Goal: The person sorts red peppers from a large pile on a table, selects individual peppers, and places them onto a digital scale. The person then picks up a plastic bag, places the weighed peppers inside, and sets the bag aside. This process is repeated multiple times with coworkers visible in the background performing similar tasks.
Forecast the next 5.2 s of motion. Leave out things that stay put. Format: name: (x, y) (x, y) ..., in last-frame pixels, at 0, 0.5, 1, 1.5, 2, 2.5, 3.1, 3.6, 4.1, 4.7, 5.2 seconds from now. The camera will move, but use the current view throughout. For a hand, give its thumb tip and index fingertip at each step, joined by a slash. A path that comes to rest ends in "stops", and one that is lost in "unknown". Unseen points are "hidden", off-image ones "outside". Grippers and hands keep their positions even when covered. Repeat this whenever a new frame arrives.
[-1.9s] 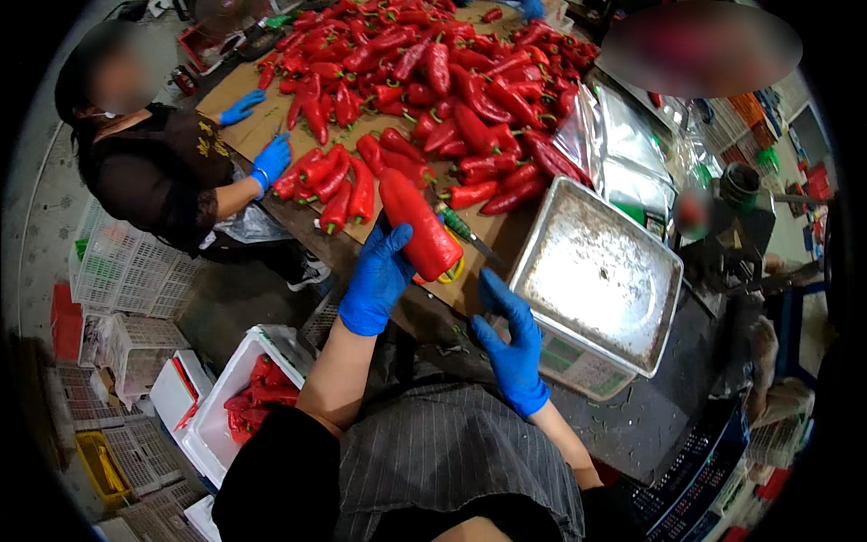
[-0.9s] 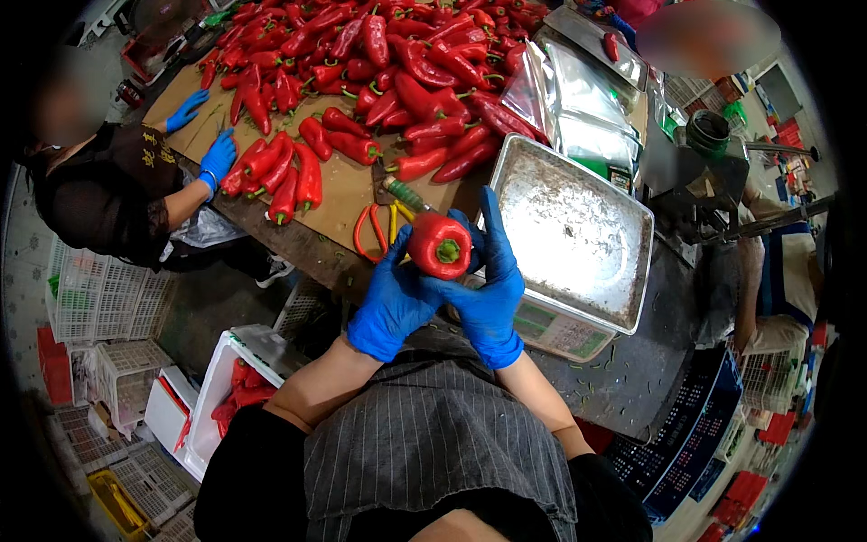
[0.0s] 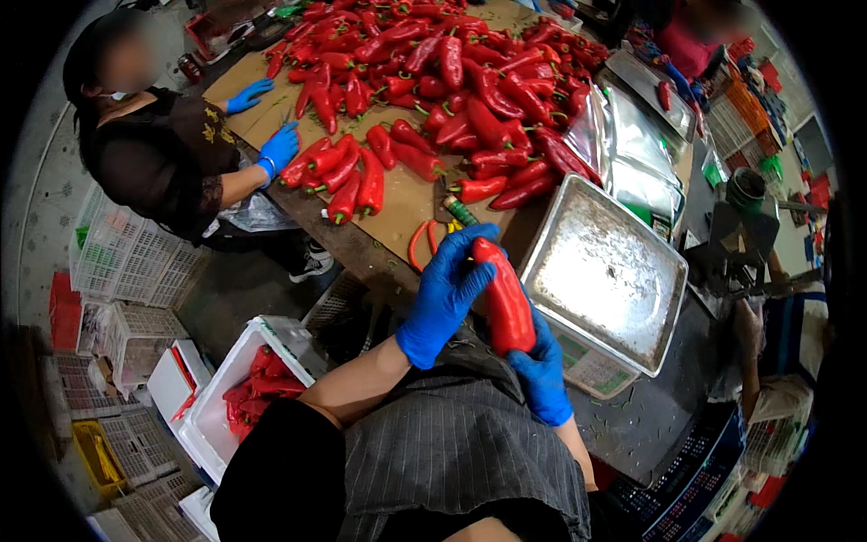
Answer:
red pepper: (505, 298) (614, 277) stops
red pepper: (371, 180) (374, 168) (445, 195) (486, 264) (497, 285) (598, 267) (590, 278) stops
clear plastic bag with green label: hidden hidden hidden hidden hidden hidden hidden hidden hidden (656, 188) (634, 172)
left hand: (495, 274)/(485, 229) (393, 210)/(375, 172) (408, 218)/(450, 197) (505, 286)/(502, 231) (494, 256)/(487, 215) (410, 212)/(398, 178) (397, 204)/(402, 188) (429, 223)/(437, 214) (431, 240)/(433, 228) (432, 249)/(436, 244) (429, 251)/(434, 248)
right hand: (507, 354)/(520, 299) (605, 310)/(640, 281) (576, 313)/(610, 279) (509, 309)/(528, 271) (503, 346)/(528, 292) (575, 314)/(608, 279) (660, 340)/(676, 326) (618, 319)/(653, 294) (571, 293)/(612, 265) (629, 233)/(664, 212) (608, 192)/(634, 190)

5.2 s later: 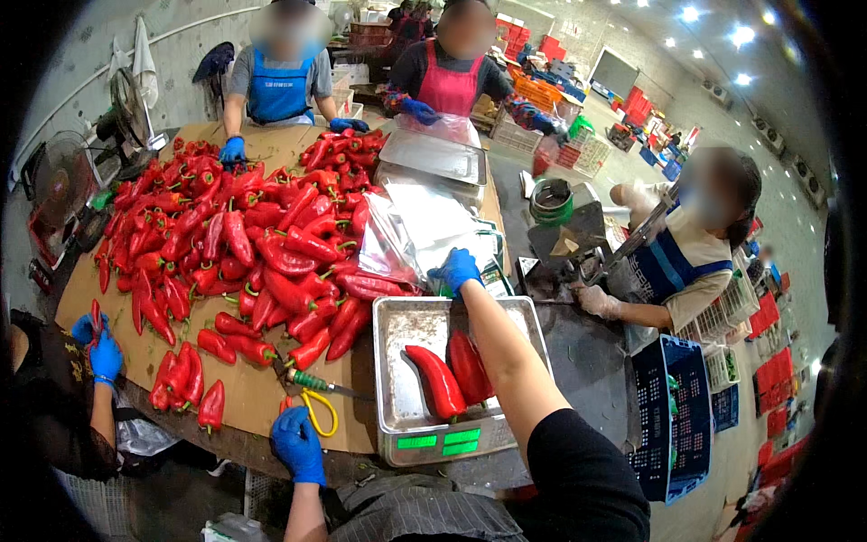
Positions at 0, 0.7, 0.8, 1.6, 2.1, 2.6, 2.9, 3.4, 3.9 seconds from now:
clear plastic bag with green label: (444, 244) (454, 250) (464, 249) (348, 446) (314, 455) (276, 421) (263, 413) (258, 417) (273, 433)
left hand: (302, 419)/(304, 414) (302, 418)/(304, 412) (302, 417)/(304, 412) (322, 434)/(323, 406) (238, 415)/(242, 396) (143, 333)/(138, 317) (144, 336)/(137, 322) (125, 366)/(112, 358) (352, 461)/(321, 431)
right hand: (430, 275)/(453, 257) (470, 237)/(466, 238) (480, 226)/(481, 232) (389, 437)/(377, 402) (406, 459)/(374, 451) (382, 454)/(350, 451) (376, 465)/(353, 457) (375, 452)/(363, 452) (344, 462)/(336, 458)

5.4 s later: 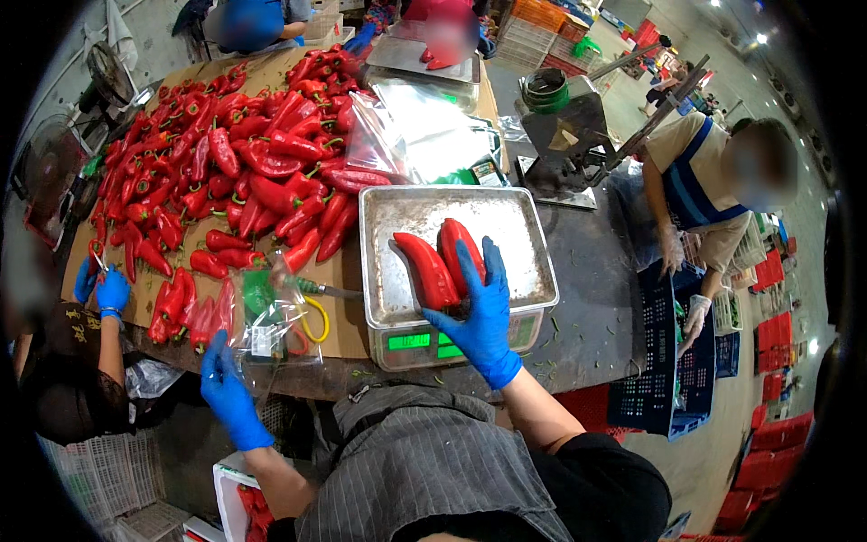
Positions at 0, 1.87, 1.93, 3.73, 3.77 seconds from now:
red pepper: (461, 252) (484, 230) (488, 231) (517, 229) (515, 232)
red pepper: (429, 270) (456, 258) (458, 259) (559, 255) (556, 266)
clear plastic bag with green label: (268, 318) (360, 202) (366, 207) (364, 256) (364, 255)
left hand: (225, 350)/(221, 336) (372, 256)/(380, 240) (369, 257)/(376, 242) (450, 281)/(448, 271) (449, 279)/(447, 269)
right hand: (427, 312)/(456, 250) (468, 293)/(479, 240) (472, 294)/(482, 246) (562, 287)/(533, 252) (556, 297)/(526, 262)

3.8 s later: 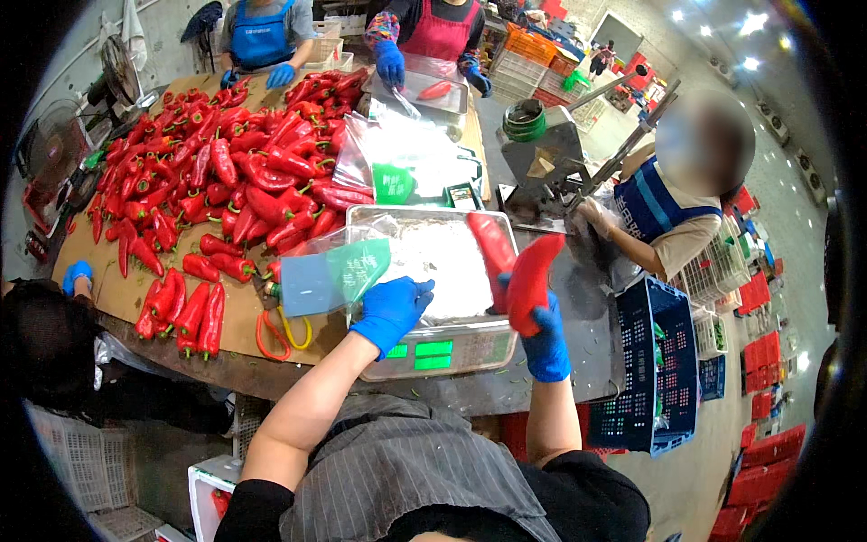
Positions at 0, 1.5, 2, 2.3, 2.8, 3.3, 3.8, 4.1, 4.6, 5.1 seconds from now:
red pepper: (493, 251) (440, 258) (448, 258) (435, 277) (423, 213) (428, 191) (314, 236) (285, 313) (252, 445) (279, 426)
red pepper: (531, 282) (433, 285) (435, 291) (399, 309) (351, 229) (367, 228) (255, 292) hidden hidden hidden
clear plastic bag with green label: (352, 268) (322, 253) (338, 242) (358, 254) (419, 202) (418, 185) (297, 272) (288, 413) (240, 442) (282, 435)
left hand: (431, 294)/(430, 286) (415, 263)/(413, 253) (426, 258)/(422, 249) (422, 253)/(420, 243) (453, 268)/(446, 252) (471, 319)/(477, 304) (451, 399)/(472, 376) (281, 381)/(281, 356) (188, 419)/(194, 397) (261, 399)/(250, 368)
right hand: (530, 310)/(503, 280) (437, 304)/(447, 274) (437, 312)/(438, 270) (404, 323)/(399, 282) (388, 269)/(406, 226) (393, 268)/(405, 218) (265, 337)/(244, 289) (247, 425)/(232, 419) (237, 413)/(194, 380) (252, 413)/(225, 391)

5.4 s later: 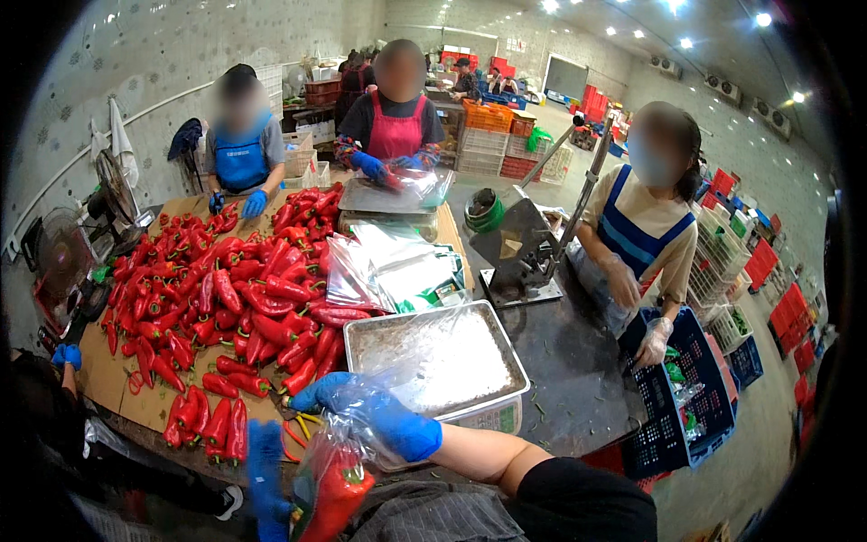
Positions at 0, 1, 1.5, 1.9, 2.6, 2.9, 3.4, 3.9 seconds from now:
red pepper: (322, 485) (417, 428) (304, 377) (405, 198) (461, 261) stops
red pepper: (339, 499) (400, 435) (273, 395) (383, 193) hidden hidden hidden hidden
clear plastic bag with green label: (341, 454) (426, 373) (289, 330) (394, 186) (436, 252) stops
left hand: (308, 480)/(269, 435) (304, 458)/(305, 461) (304, 460)/(303, 465) (302, 464)/(301, 465) (303, 465)/(303, 467) (297, 464)/(296, 463) (224, 429)/(198, 416) (248, 441)/(219, 432)
right hand: (318, 402)/(300, 405) (410, 390)/(390, 397) (317, 264)/(280, 281) (394, 127)/(388, 125) (390, 299)/(390, 277) (377, 386)/(364, 358) (372, 471)/(356, 451) (371, 474)/(352, 457)

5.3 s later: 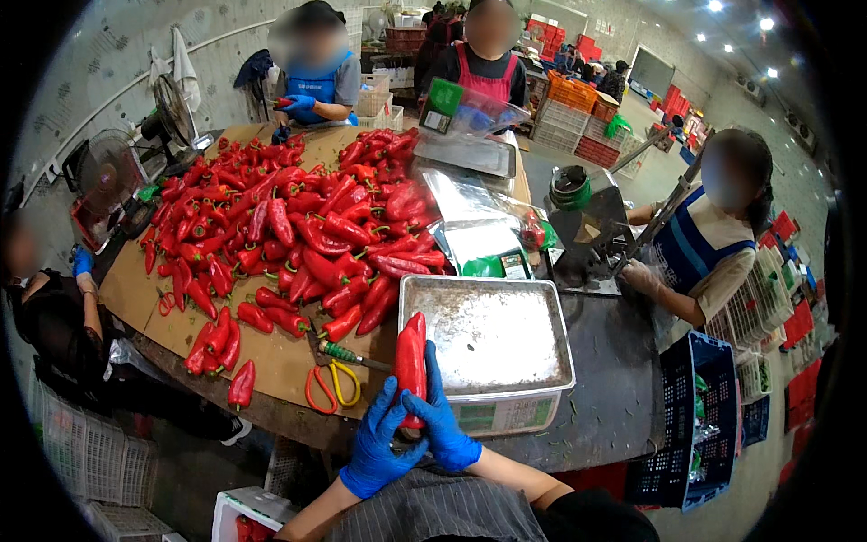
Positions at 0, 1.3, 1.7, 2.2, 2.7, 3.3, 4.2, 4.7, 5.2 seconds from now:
red pepper: (405, 369) (361, 404) (360, 392) (368, 391) (399, 393) (468, 339) (460, 346) stops
red pepper: (417, 359) (390, 367) (391, 370) (398, 373) (381, 351) (476, 314) (489, 338) stops
left hand: (417, 434)/(399, 392) (365, 392)/(345, 327) (350, 366)/(356, 326) (344, 353)/(364, 341) (426, 388)/(358, 332) (279, 357)/(284, 349) (255, 367)/(242, 351) (303, 371)/(303, 362) (327, 386)/(312, 368)
right hand: (400, 402)/(427, 351) (435, 395)/(414, 378) (440, 392)/(418, 392) (440, 394)/(444, 361) (432, 445)/(413, 374) (465, 379)/(479, 324) (560, 336)/(575, 311) (581, 250)/(590, 220) (477, 257)/(499, 230)

